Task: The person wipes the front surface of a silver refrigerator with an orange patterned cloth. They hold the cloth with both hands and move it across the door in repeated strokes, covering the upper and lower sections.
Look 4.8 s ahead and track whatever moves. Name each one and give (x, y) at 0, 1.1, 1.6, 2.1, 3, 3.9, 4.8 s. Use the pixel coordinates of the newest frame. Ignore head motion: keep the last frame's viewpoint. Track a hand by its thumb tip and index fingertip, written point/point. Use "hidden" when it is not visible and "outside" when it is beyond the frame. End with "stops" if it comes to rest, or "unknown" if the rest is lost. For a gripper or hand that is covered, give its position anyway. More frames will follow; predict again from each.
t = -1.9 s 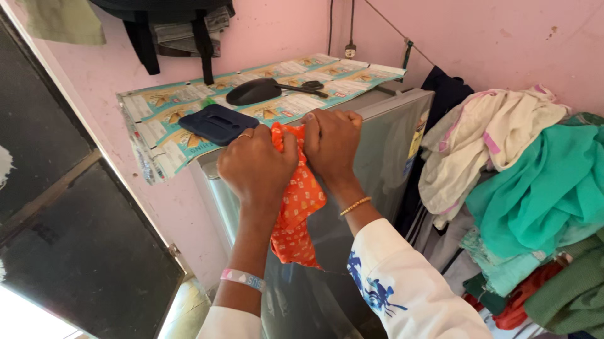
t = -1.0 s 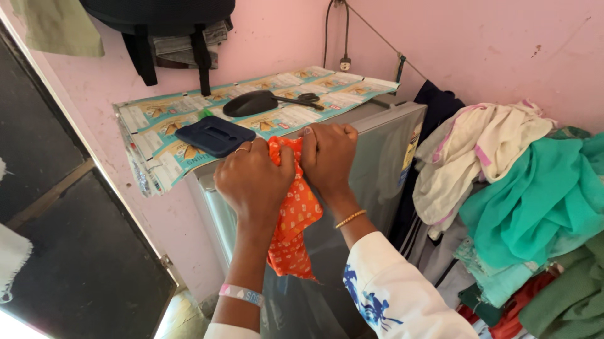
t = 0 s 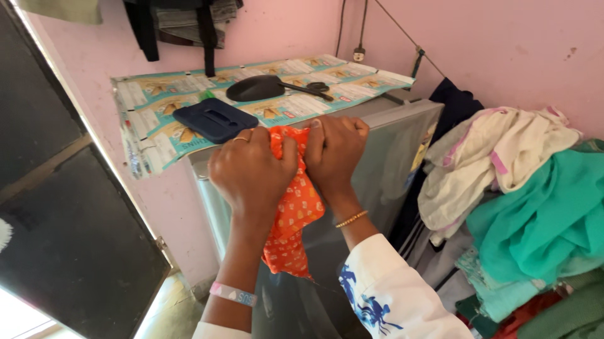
orange patterned cloth: (295, 200) (300, 177) (287, 183) (324, 168) (302, 187) (362, 158) (307, 189)
left hand: (282, 133)/(263, 146) (244, 131)/(244, 145) (245, 152)/(245, 156) (250, 157)/(245, 153) (248, 155)/(244, 152) (245, 152)/(244, 155) (241, 159)/(242, 159)
right hand: (316, 122)/(309, 131) (308, 120)/(301, 93) (276, 127)/(284, 128) (320, 107)/(330, 106) (281, 127)/(286, 124) (369, 92)/(370, 97) (289, 123)/(292, 128)

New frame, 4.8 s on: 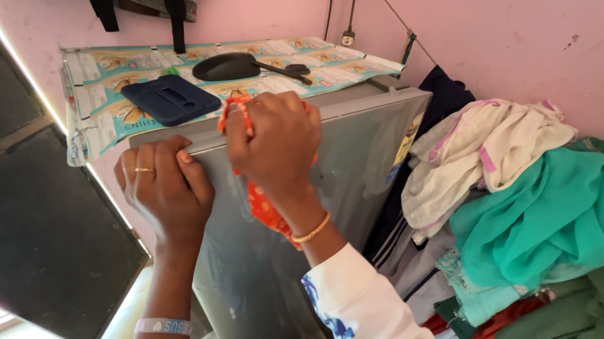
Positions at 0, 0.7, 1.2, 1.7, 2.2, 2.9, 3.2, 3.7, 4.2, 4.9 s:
orange patterned cloth: (260, 188) (324, 153) (305, 160) (252, 192) (325, 156) (293, 172) (271, 178) (273, 176) (321, 165) (302, 173)
left hand: (183, 149)/(186, 148) (184, 152)/(186, 140) (183, 156)/(185, 145) (183, 158)/(185, 147) (182, 158)/(183, 144) (169, 156)/(170, 145) (157, 156)/(161, 143) (156, 158)/(159, 140) (162, 158)/(160, 141) (174, 162)/(172, 142)
right hand: (237, 108)/(244, 114) (320, 78)/(326, 96) (224, 108)/(242, 125) (242, 117)/(244, 117) (327, 85)/(330, 102) (286, 93)/(291, 107) (190, 121)/(204, 127) (264, 110)/(265, 92) (316, 94)/(315, 88) (297, 104)/(306, 92)

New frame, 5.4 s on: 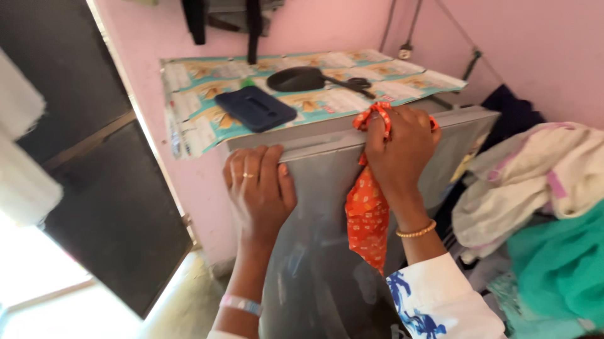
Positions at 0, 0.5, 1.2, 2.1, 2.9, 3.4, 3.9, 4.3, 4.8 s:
orange patterned cloth: (365, 188) (327, 189) (328, 197) (331, 191) (300, 209) (295, 212) (284, 213) (310, 209) (283, 226)
left hand: (282, 163)/(278, 147) (282, 163)/(282, 148) (276, 167)/(275, 151) (259, 172)/(236, 157) (247, 171)/(226, 160) (250, 169)/(226, 150) (242, 165)/(237, 155) (238, 172)/(239, 164) (248, 166)/(241, 162)
right hand: (376, 118)/(378, 115) (316, 177)/(323, 144) (333, 129)/(334, 125) (325, 124)/(326, 134) (273, 136)/(285, 150) (265, 158)/(264, 149) (249, 164)/(260, 158) (293, 145)/(301, 150) (247, 168)/(259, 167)

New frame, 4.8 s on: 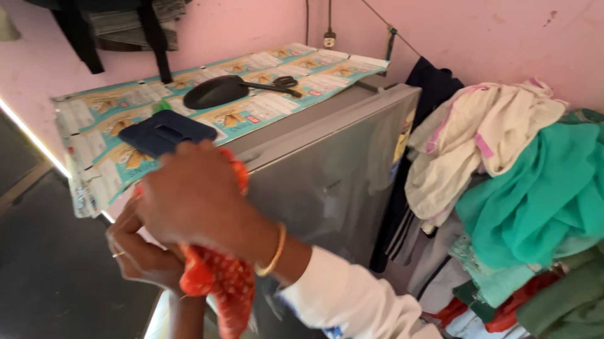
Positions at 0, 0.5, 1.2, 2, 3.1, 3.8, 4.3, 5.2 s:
orange patterned cloth: (217, 259) (252, 226) (318, 188) (312, 186) (330, 176) (315, 174) (332, 170) (328, 183)
left hand: (152, 208)/(147, 203) (147, 218)/(148, 206) (171, 191)/(183, 186) (161, 195)/(177, 189) (163, 196)/(182, 195) (165, 200)/(181, 194) (164, 197)/(182, 196) (165, 195)/(178, 191)
right hand: (159, 207)/(175, 202) (223, 168)/(220, 157) (332, 126)/(333, 110) (319, 149)/(320, 127) (346, 123)/(347, 99) (316, 147)/(313, 140) (352, 113)/(359, 104) (328, 130)/(329, 120)

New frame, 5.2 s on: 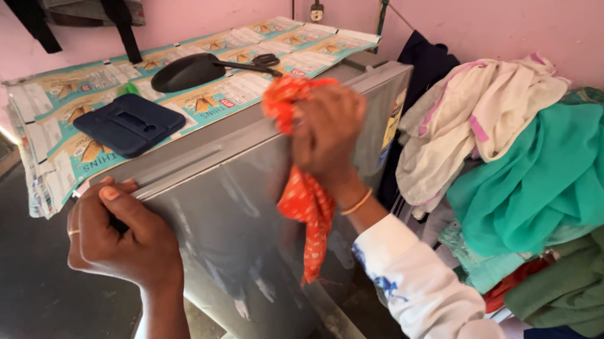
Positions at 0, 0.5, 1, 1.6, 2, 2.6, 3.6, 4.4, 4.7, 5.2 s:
orange patterned cloth: (302, 179) (323, 157) (280, 171) (249, 200) (326, 165) (341, 147) (290, 163) (230, 190) (280, 171) (346, 137)
left hand: (107, 200)/(128, 193) (102, 202)/(130, 199) (96, 198)/(128, 200) (103, 207)/(127, 199) (106, 209)/(129, 198) (106, 210)/(126, 203) (111, 208)/(129, 200) (111, 213)/(127, 200) (115, 210)/(130, 202) (113, 215)/(133, 204)
right hand: (299, 118)/(301, 105) (328, 58)/(332, 75) (250, 64)/(264, 61) (220, 147)/(218, 139) (323, 94)/(321, 89) (326, 64)/(332, 70) (232, 128)/(251, 114) (160, 174)/(153, 159) (228, 135)/(229, 123) (336, 67)/(348, 60)

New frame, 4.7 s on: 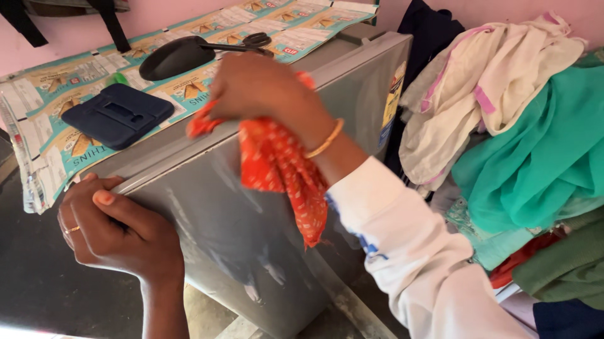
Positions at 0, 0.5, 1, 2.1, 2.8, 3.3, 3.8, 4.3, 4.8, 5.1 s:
orange patterned cloth: (274, 155) (344, 117) (354, 111) (386, 111) hidden hidden hidden (330, 95) (281, 109) (262, 115)
left hand: (99, 202)/(118, 193) (98, 206)/(121, 194) (95, 205)/(117, 194) (84, 198)/(99, 184) (84, 199)/(110, 193) (86, 201)/(111, 193) (90, 205)/(108, 191) (90, 207)/(109, 194) stops
right hand: (217, 120)/(218, 107) (330, 42)/(344, 33) (369, 24)/(365, 20) (390, 24)/(404, 25) unknown

